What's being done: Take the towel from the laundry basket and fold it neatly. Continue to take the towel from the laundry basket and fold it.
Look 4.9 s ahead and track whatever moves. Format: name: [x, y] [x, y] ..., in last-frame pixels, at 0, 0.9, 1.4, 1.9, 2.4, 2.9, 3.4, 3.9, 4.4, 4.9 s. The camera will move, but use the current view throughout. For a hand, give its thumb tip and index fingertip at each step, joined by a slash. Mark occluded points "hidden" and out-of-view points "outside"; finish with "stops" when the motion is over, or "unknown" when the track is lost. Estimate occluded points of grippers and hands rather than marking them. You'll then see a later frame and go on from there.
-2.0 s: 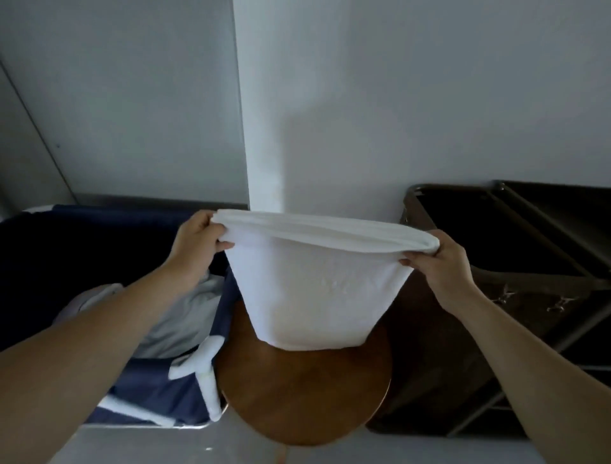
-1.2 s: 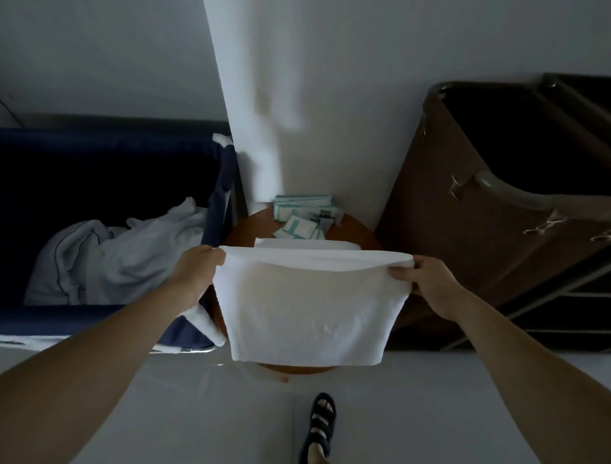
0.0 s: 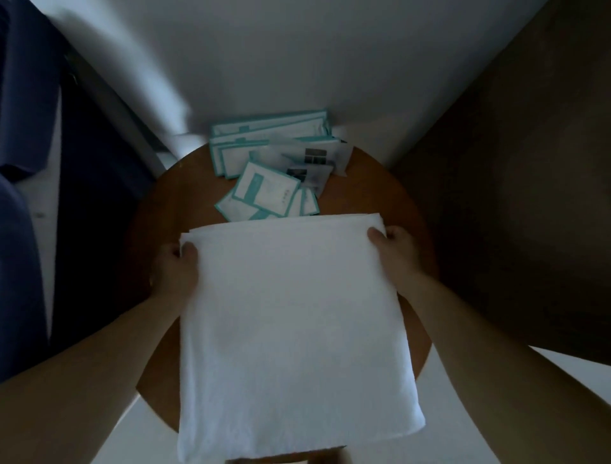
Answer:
white towel: [296, 333] [289, 311] stops
left hand: [188, 242]/[183, 248] [252, 334]/[239, 295] [256, 390]/[246, 344] [234, 372]/[219, 299] outside outside outside outside unknown
right hand: [370, 227]/[373, 232] [328, 324]/[336, 283] [323, 373]/[343, 328] [283, 369]/[303, 301] outside outside outside outside unknown

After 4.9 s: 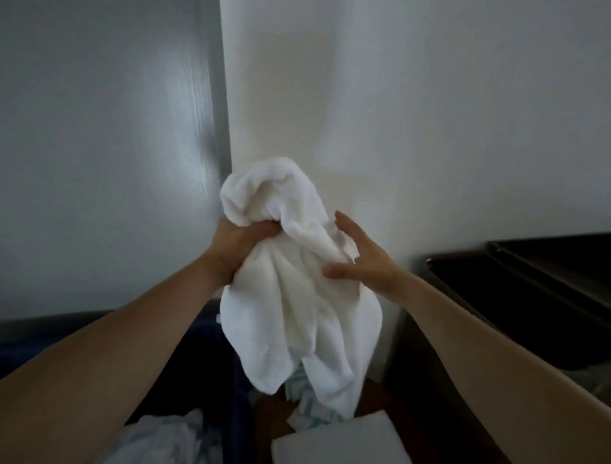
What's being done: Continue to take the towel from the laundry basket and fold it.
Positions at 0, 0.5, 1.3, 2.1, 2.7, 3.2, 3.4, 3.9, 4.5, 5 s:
white towel: [298, 287] [383, 319] [408, 391] [419, 406] [408, 412] [413, 417] [413, 416] [412, 399] [406, 412] [422, 391]
left hand: [285, 226]/[271, 206] [375, 269]/[349, 262] [379, 364]/[360, 347] [379, 383]/[372, 361] [380, 302]/[378, 314] [385, 364]/[374, 339] [400, 336]/[398, 331] [406, 314]/[407, 310] [376, 301]/[385, 308] [349, 286]/[363, 280]
right hand: [318, 272]/[334, 213] [415, 310]/[416, 294] [393, 352]/[399, 339] [424, 335]/[421, 327] [405, 336]/[398, 308] [414, 317]/[416, 311] [400, 317]/[399, 300] [397, 291]/[403, 271] [384, 320]/[396, 311] [438, 290]/[445, 291]

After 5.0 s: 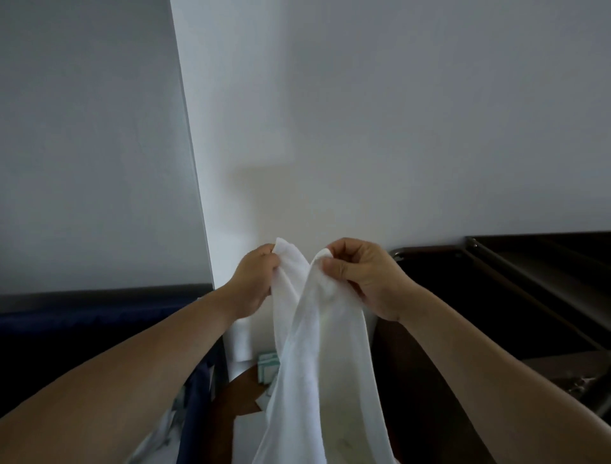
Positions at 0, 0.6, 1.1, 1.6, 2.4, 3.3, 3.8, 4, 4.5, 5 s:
white towel: [323, 364] [317, 358] [320, 355] [353, 310] [360, 300] [339, 309] [347, 313] [352, 327] [363, 334] [351, 311]
left hand: [272, 266]/[289, 262] [302, 270]/[330, 260] [304, 267]/[316, 261] [305, 249]/[301, 223] [336, 314]/[337, 310] [257, 260]/[260, 258] [260, 255]/[260, 265] [303, 241]/[300, 249] [347, 248]/[345, 255] [274, 262]/[270, 277]
right hand: [318, 265]/[323, 266] [318, 247]/[322, 246] [334, 236]/[336, 234] [343, 159]/[343, 156] [359, 124]/[359, 121] [421, 153]/[420, 152] [437, 162]/[436, 161] [383, 199]/[380, 194] [359, 221]/[360, 222] [399, 173]/[401, 170]

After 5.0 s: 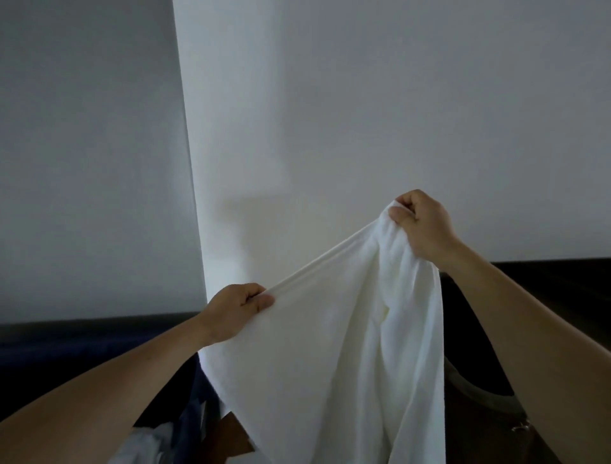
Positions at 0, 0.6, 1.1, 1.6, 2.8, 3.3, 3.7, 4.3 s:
white towel: [348, 344] [347, 339] [355, 354] [349, 372] [334, 310] [307, 297] [306, 306] [288, 316]
left hand: [271, 294]/[267, 309] [217, 292]/[218, 300] [306, 240]/[303, 249] [333, 270]/[335, 282] [304, 163]/[312, 165] [281, 153]/[288, 154] [250, 171]/[256, 168] [190, 192]/[197, 190]
right hand: [391, 207]/[393, 205] [424, 210]/[424, 211] [385, 230]/[392, 234] [351, 257]/[349, 271] [358, 266]/[365, 245] [369, 307]/[376, 303] [388, 301]/[392, 299] [393, 225]/[408, 207]

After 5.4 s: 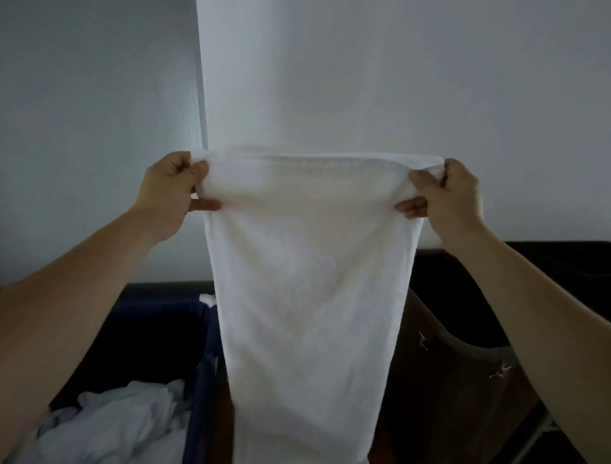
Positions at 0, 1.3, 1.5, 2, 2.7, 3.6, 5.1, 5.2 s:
white towel: [313, 301] [322, 347] [317, 435] outside outside outside outside outside
left hand: [206, 166]/[209, 169] [202, 289]/[208, 290] [195, 399]/[202, 394] outside [256, 403]/[252, 407] [252, 420]/[226, 416] outside outside
right hand: [418, 167]/[425, 171] [428, 267]/[432, 266] [431, 361]/[432, 358] outside [351, 401]/[352, 408] [343, 416]/[359, 407] outside outside

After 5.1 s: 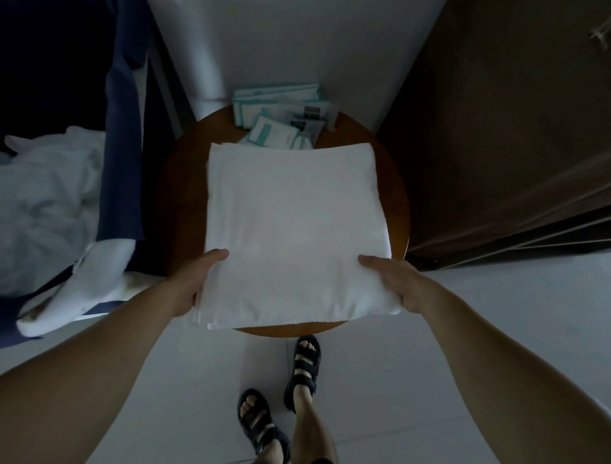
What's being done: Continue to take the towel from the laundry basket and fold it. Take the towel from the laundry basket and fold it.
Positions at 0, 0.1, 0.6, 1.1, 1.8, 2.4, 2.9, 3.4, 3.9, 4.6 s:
white towel: [296, 237] [297, 235] [300, 223] [298, 226] [296, 229] stops
left hand: [233, 253]/[233, 260] [240, 243]/[237, 253] [235, 195]/[230, 182] [233, 216]/[226, 217] [238, 242]/[219, 244] [237, 256]/[222, 266] [240, 255]/[224, 255] [258, 260]/[226, 226] [295, 272]/[278, 236] outside
right hand: [353, 256]/[369, 268] [354, 247]/[366, 261] [360, 192]/[372, 180] [357, 205]/[369, 209] [362, 234]/[382, 242] [365, 236]/[379, 245] [369, 250]/[381, 259] [353, 247]/[386, 214] [324, 262]/[337, 226] [34, 68]/[69, 37]

